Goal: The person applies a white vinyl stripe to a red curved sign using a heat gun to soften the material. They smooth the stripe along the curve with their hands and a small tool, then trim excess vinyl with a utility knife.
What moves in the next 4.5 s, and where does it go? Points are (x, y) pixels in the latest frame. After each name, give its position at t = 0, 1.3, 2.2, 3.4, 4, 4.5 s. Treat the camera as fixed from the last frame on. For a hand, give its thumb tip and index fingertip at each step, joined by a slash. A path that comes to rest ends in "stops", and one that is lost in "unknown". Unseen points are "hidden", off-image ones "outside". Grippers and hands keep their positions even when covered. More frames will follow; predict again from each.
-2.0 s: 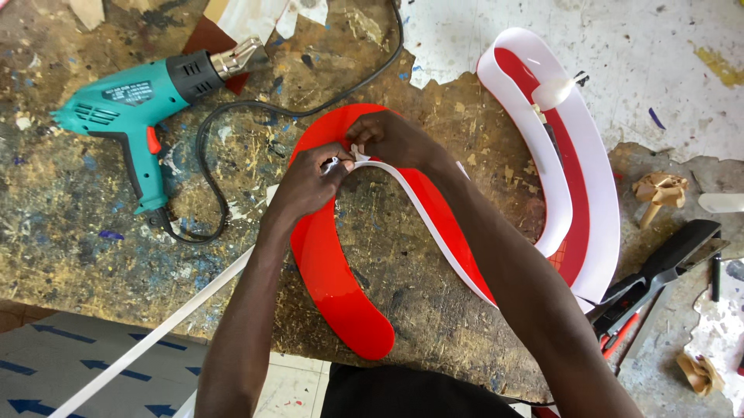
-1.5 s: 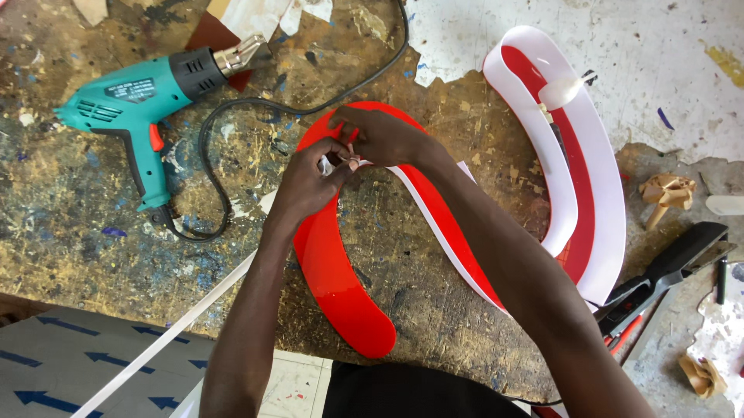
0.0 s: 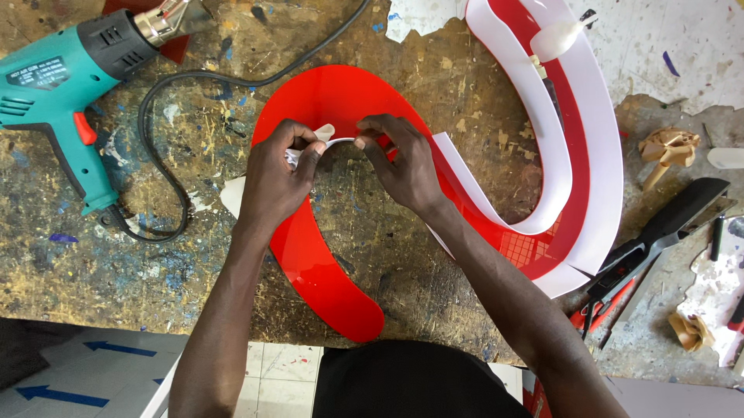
long white plastic strip: (342, 140) (326, 143) (329, 145) (332, 141) stops
white cloth rag: (236, 195) (222, 206) (227, 204) (235, 195) stops
left hand: (321, 150)/(318, 147) (292, 190)/(305, 153) (298, 157)/(310, 134) (319, 147)/(320, 135) (319, 153)/(326, 153) (317, 149)/(324, 151)
right hand: (360, 143)/(357, 128) (342, 145)/(316, 120) (338, 145)/(325, 119) (336, 147)/(314, 131) (340, 146)/(322, 122) (339, 143)/(330, 134)

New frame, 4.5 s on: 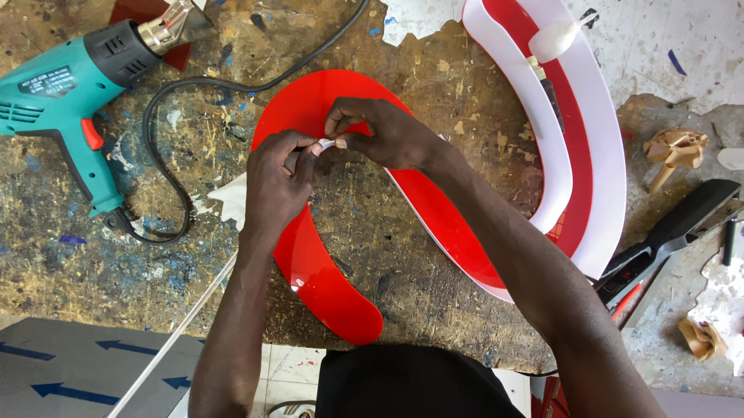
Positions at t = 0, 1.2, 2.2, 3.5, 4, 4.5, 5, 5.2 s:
long white plastic strip: (329, 143) (342, 144) (347, 143) (338, 149) (330, 151) (339, 145) stops
small white glue squeeze bottle: (555, 41) (565, 47) (457, 45) (311, 76) (298, 92) (349, 70) (341, 74) (377, 78)
right hand: (335, 145)/(326, 136) (528, 80)/(519, 63) (448, 60)/outside (300, 93)/(305, 92) (299, 104)/(289, 101) (339, 88)/(341, 87) (332, 95)/(329, 85) (368, 99)/(367, 91)

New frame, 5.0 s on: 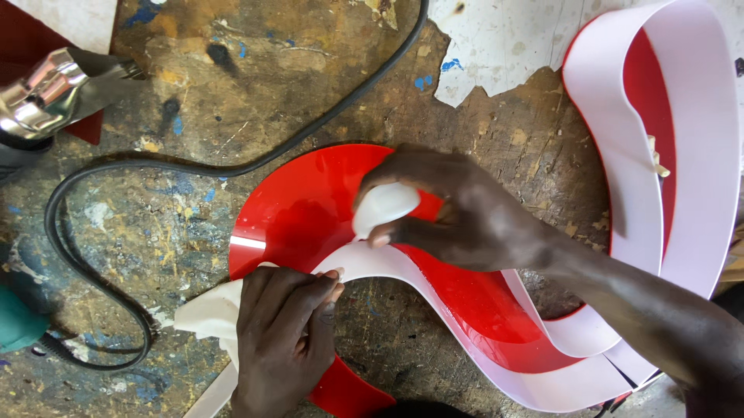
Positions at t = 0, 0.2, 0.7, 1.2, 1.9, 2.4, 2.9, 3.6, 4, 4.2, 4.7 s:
small white glue squeeze bottle: (385, 207) (440, 207) (485, 175) (474, 167) stops
small dark spray bottle with cream nozzle: (659, 168) (659, 168) (659, 168) (674, 170) (696, 172) (614, 269) (436, 228) (431, 241) (452, 241) (467, 249) (491, 223)
left hand: (331, 289)/(341, 286) (333, 290)/(340, 287) (333, 295)/(339, 288) (336, 294)/(340, 292) (334, 279)/(339, 291) (343, 273)/(342, 277) (342, 284)/(344, 281) stops
right hand: (369, 246)/(360, 215) (425, 242)/(418, 212) (453, 198)/(465, 155) (591, 196)/(593, 179) (683, 209)/(709, 157) (558, 290)/(567, 270) (414, 237)/(442, 242) (399, 258)/(432, 263) (422, 265)/(453, 264) (434, 267)/(463, 269) (476, 240)/(496, 251)

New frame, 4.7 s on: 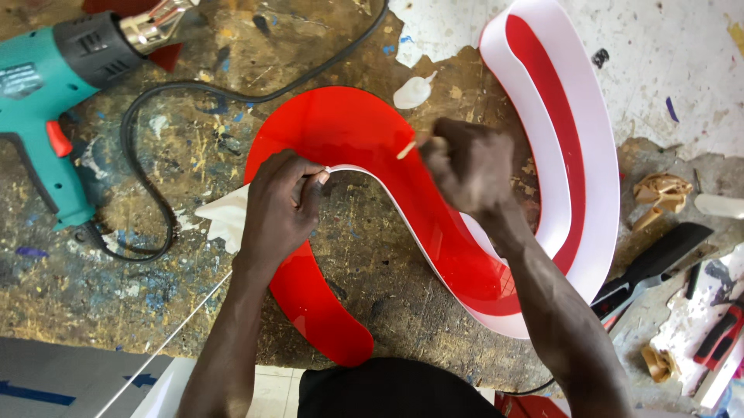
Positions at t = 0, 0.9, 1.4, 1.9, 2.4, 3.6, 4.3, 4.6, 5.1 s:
long white plastic strip: (344, 168) (344, 171) (336, 171) (337, 168) (331, 171) (324, 173) stops
small dark spray bottle with cream nozzle: (432, 146) (488, 169) stops
left hand: (323, 180)/(325, 182) (324, 180)/(325, 182) (328, 183)/(322, 181) (322, 178)/(322, 179) (308, 193)/(310, 198) (287, 217)/(294, 212) (290, 216)/(295, 194) (291, 215)/(298, 196) (290, 218)/(297, 213)
right hand: (419, 148)/(436, 165) (506, 130)/(513, 133) (346, 175)/(344, 161) (345, 179)/(343, 163) (353, 182)/(356, 149) (350, 183)/(352, 146) (345, 181)/(348, 159) (340, 185)/(348, 163) (342, 177)/(345, 167)

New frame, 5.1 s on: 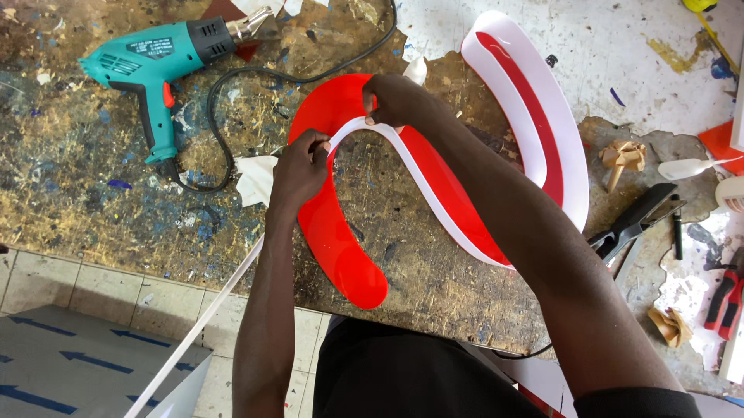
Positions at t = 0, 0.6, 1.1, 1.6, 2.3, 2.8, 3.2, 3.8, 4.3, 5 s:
left hand: (326, 151)/(331, 153) (326, 151)/(331, 145) (327, 151)/(332, 145) (323, 150)/(330, 143) (324, 149)/(331, 143) (325, 147)/(331, 142) (325, 147)/(331, 142) (329, 146)/(331, 142) (354, 123)/(356, 126) (360, 119)/(361, 130)
right hand: (365, 126)/(368, 120) (368, 123)/(366, 109) (361, 117)/(366, 109) (363, 115)/(363, 115) (368, 105)/(376, 130) (365, 107)/(377, 131) (365, 108)/(370, 127) (360, 106)/(357, 112) (359, 106)/(358, 109) (360, 110)/(352, 115)

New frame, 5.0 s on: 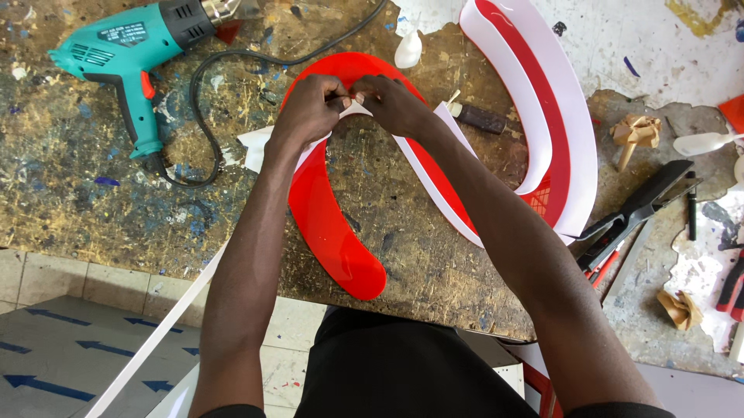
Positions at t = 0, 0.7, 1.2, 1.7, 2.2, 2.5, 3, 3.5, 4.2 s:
white cloth rag: (256, 149) (256, 149) (256, 149) (234, 186) (243, 174) (246, 183) (261, 162) (253, 168) (252, 166)
left hand: (351, 104)/(352, 116) (351, 109)/(359, 110) (326, 130)/(335, 128) (303, 164)/(304, 167) (313, 137)/(319, 147) (316, 137)/(320, 150) (344, 104)/(350, 102) (343, 112)/(345, 104) (341, 115)/(340, 103)

